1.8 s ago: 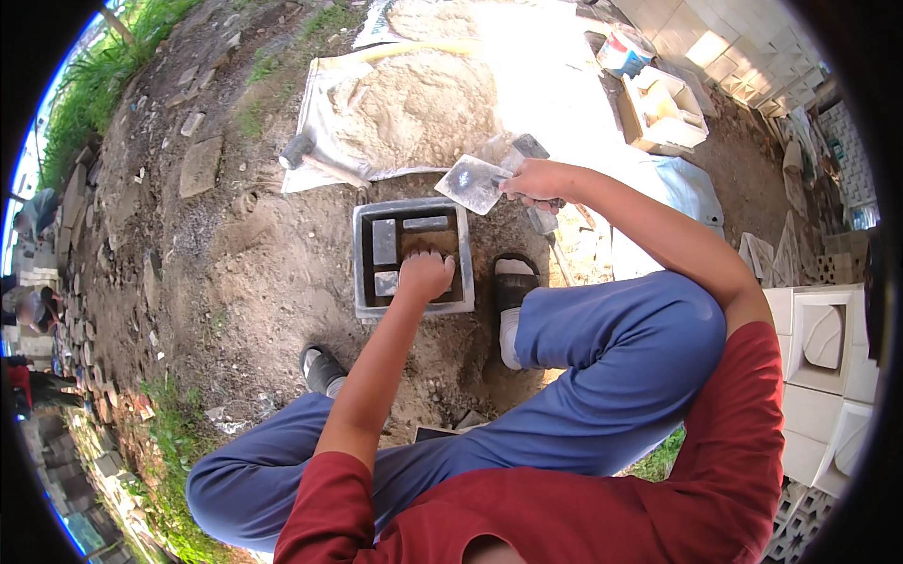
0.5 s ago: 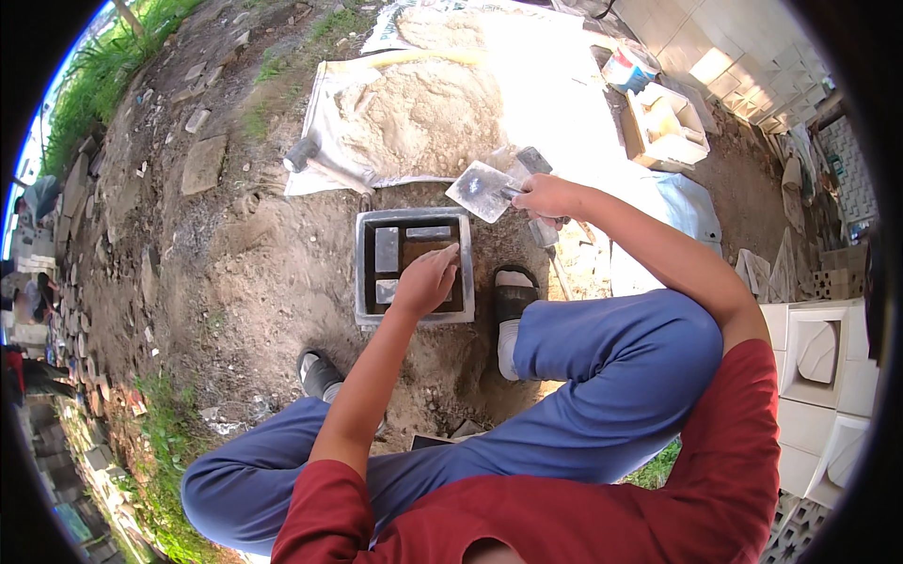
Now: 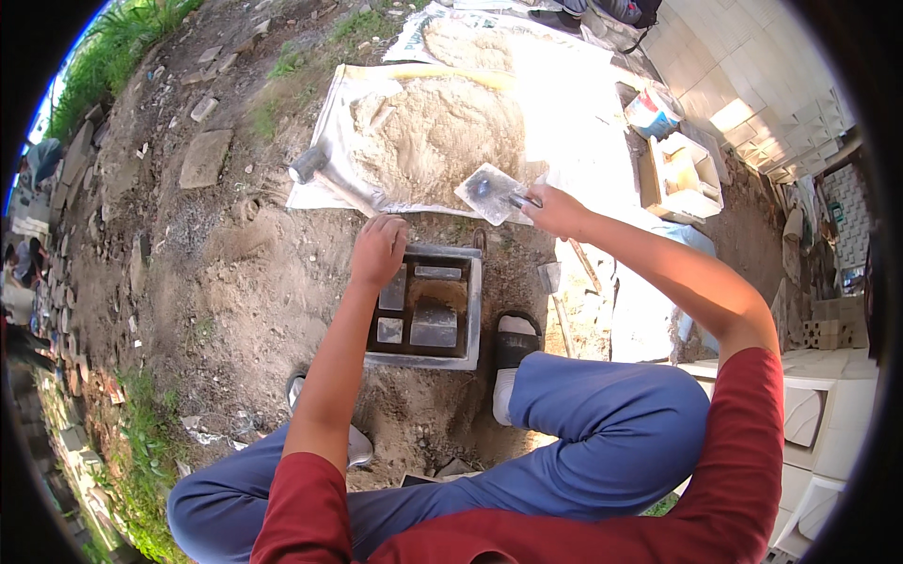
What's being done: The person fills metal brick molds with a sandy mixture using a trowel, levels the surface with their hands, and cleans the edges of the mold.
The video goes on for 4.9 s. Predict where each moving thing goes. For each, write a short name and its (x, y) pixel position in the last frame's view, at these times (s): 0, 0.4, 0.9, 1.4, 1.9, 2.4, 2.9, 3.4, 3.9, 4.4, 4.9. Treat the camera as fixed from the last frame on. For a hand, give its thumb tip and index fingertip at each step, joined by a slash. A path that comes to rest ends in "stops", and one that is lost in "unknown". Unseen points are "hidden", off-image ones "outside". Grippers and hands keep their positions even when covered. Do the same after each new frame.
square metal trowel: (499, 195) (468, 183) (465, 134) (451, 157) (468, 177) (452, 164) (455, 135) (472, 161) (493, 172) (475, 166) (457, 161)
left hand: (404, 233)/(404, 223) (402, 231)/(394, 231) stops
right hand: (524, 208)/(529, 209) (485, 188)/(486, 189) (477, 144)/(482, 145) (473, 157)/(475, 165) (485, 186)/(487, 187) (467, 159)/(459, 166) (468, 140)/(467, 149) (492, 168)/(493, 171) (522, 166)/(525, 173) (493, 170)/(493, 170) (471, 167)/(475, 166)

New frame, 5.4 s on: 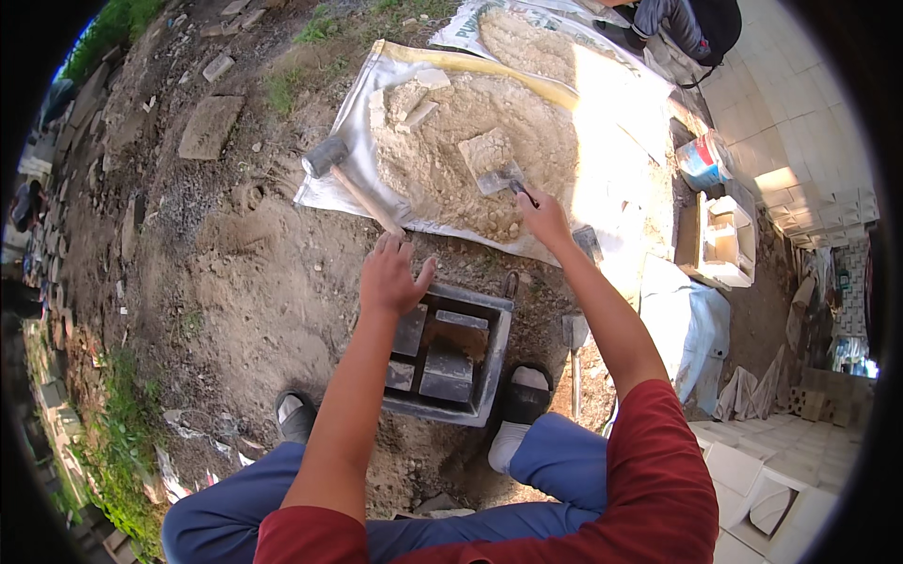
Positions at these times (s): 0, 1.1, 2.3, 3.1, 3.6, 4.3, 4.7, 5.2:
square metal trowel: (498, 169) (516, 168) (493, 283) (448, 332) (433, 332) (431, 329) (462, 309) (548, 214)
left hand: (431, 259)/(407, 249) (436, 259)/(414, 249) (358, 294)/(372, 271) (383, 317)/(401, 283) (383, 300)/(402, 267) (363, 307)/(386, 267) (359, 299)/(382, 266) (429, 262)/(417, 237)
right hand: (519, 195)/(523, 191) (534, 196)/(542, 191) (564, 311)/(556, 283) (496, 337)/(485, 313) (460, 330)/(464, 315) (451, 321)/(468, 315) (504, 294)/(532, 302) (573, 223)/(569, 225)

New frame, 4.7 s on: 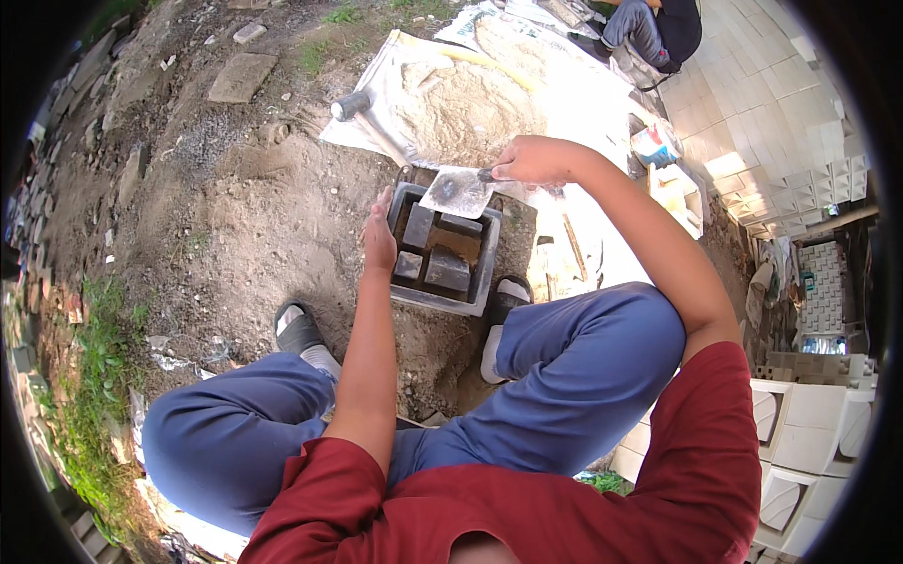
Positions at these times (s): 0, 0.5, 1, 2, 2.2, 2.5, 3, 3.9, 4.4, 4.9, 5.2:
square metal trowel: (464, 189) (518, 158) (513, 124) (495, 161) (491, 157) (489, 155) (481, 149) (478, 130) (487, 131) (484, 138) (489, 138)
left hand: (372, 203)/(387, 187) (427, 185)/(416, 170) (440, 191)/(430, 187) (431, 192)/(422, 194) stops
right hand: (496, 173)/(515, 185) (538, 163)/(534, 168) (522, 134)/(518, 136) (517, 171)/(514, 176) (509, 166)/(506, 172) (505, 162)/(502, 165) (493, 160)/(493, 157) (490, 144)/(491, 144) (499, 149)/(499, 147) stops

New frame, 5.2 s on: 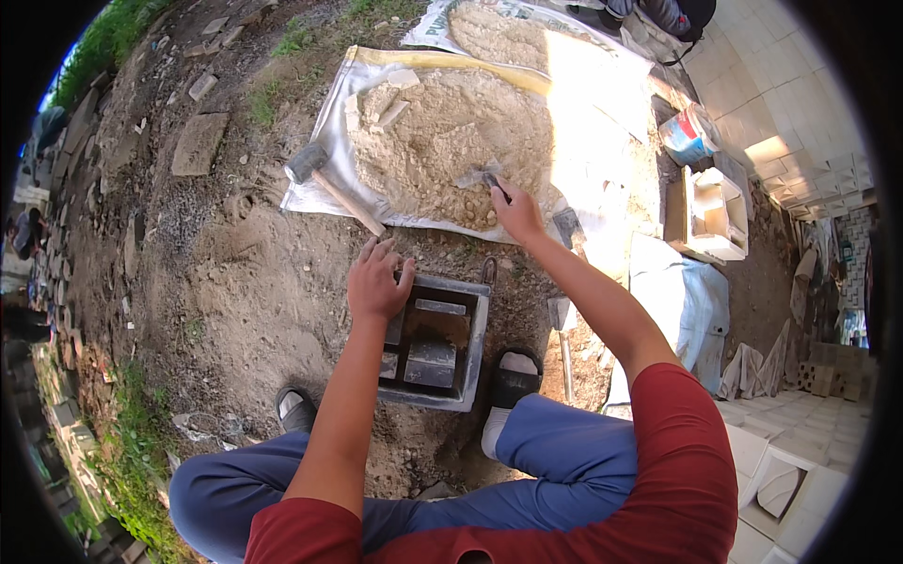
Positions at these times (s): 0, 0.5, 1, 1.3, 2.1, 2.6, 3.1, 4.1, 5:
square metal trowel: (476, 169) (471, 165) (464, 199) (445, 278) (414, 363) (403, 370) (394, 366) (392, 366) (409, 341)
left hand: (408, 262)/(401, 262) (404, 263)/(397, 262) (399, 256)/(396, 251) (324, 309)/(348, 281) (344, 351)/(351, 310) (349, 345)/(353, 306) (371, 355)/(373, 310) (362, 349)/(364, 305) (390, 380)/(335, 345)
right hand: (494, 187)/(497, 178) (491, 190)/(496, 179) (510, 217)/(503, 203) (512, 278)/(494, 258) (461, 367)/(453, 343) (444, 376)/(435, 352) (412, 365)/(417, 352) (413, 353)/(439, 347) (432, 328)/(455, 318)

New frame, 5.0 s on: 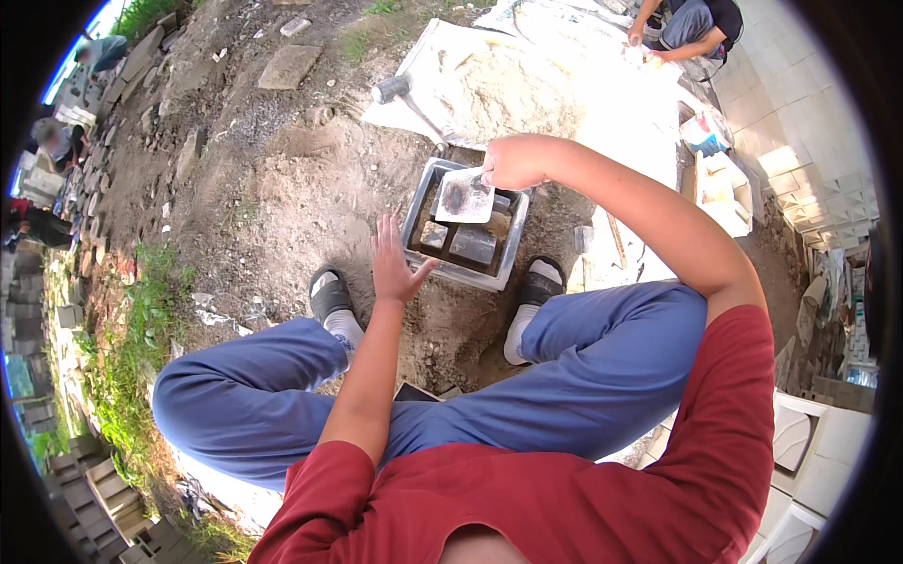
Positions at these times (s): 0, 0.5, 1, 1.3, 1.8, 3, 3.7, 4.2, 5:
square metal trowel: (470, 193) (477, 189) (485, 186) (494, 182) (497, 173) (512, 181) (516, 182) stops
left hand: (435, 255)/(392, 218) (436, 246)/(380, 203) (429, 219)/(371, 198) (424, 219)/(385, 198) (464, 229)/(452, 192) (434, 254)/(408, 244) (435, 238)/(412, 233) (455, 198)/(423, 201) (458, 213)/(423, 202)
right hand: (492, 180)/(508, 183) (499, 176)/(507, 179) (512, 173)/(526, 177) (520, 172)/(533, 175) (522, 164)/(535, 169) (531, 172)/(543, 176) (537, 173)/(546, 179) (542, 176)/(547, 180) (549, 177)/(548, 177)

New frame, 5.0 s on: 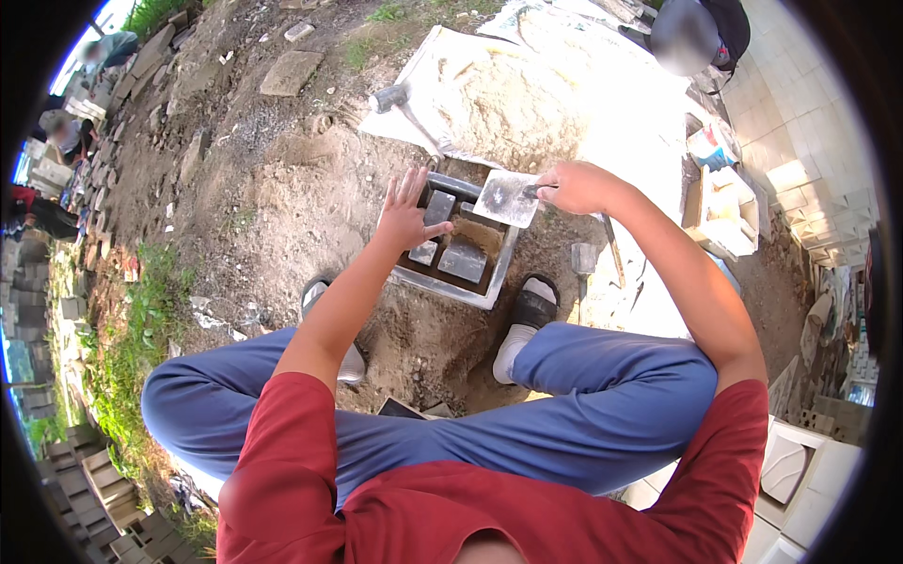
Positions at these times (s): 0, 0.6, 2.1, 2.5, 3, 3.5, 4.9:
square metal trowel: (515, 197) (513, 195) (515, 198) (513, 196) (514, 190) (534, 172) (515, 106)
left hand: (451, 227)/(418, 214) (426, 275)/(399, 265) (447, 236)/(410, 221) (431, 271)/(410, 244) (425, 278)/(405, 252) (442, 207)/(435, 184) (455, 183)/(439, 169)
right hand: (542, 193)/(543, 193) (540, 190)/(543, 194) (542, 194)/(550, 198) (543, 192)/(545, 194) (544, 190)/(545, 184) (565, 181)/(564, 178) (531, 132)/(527, 119)

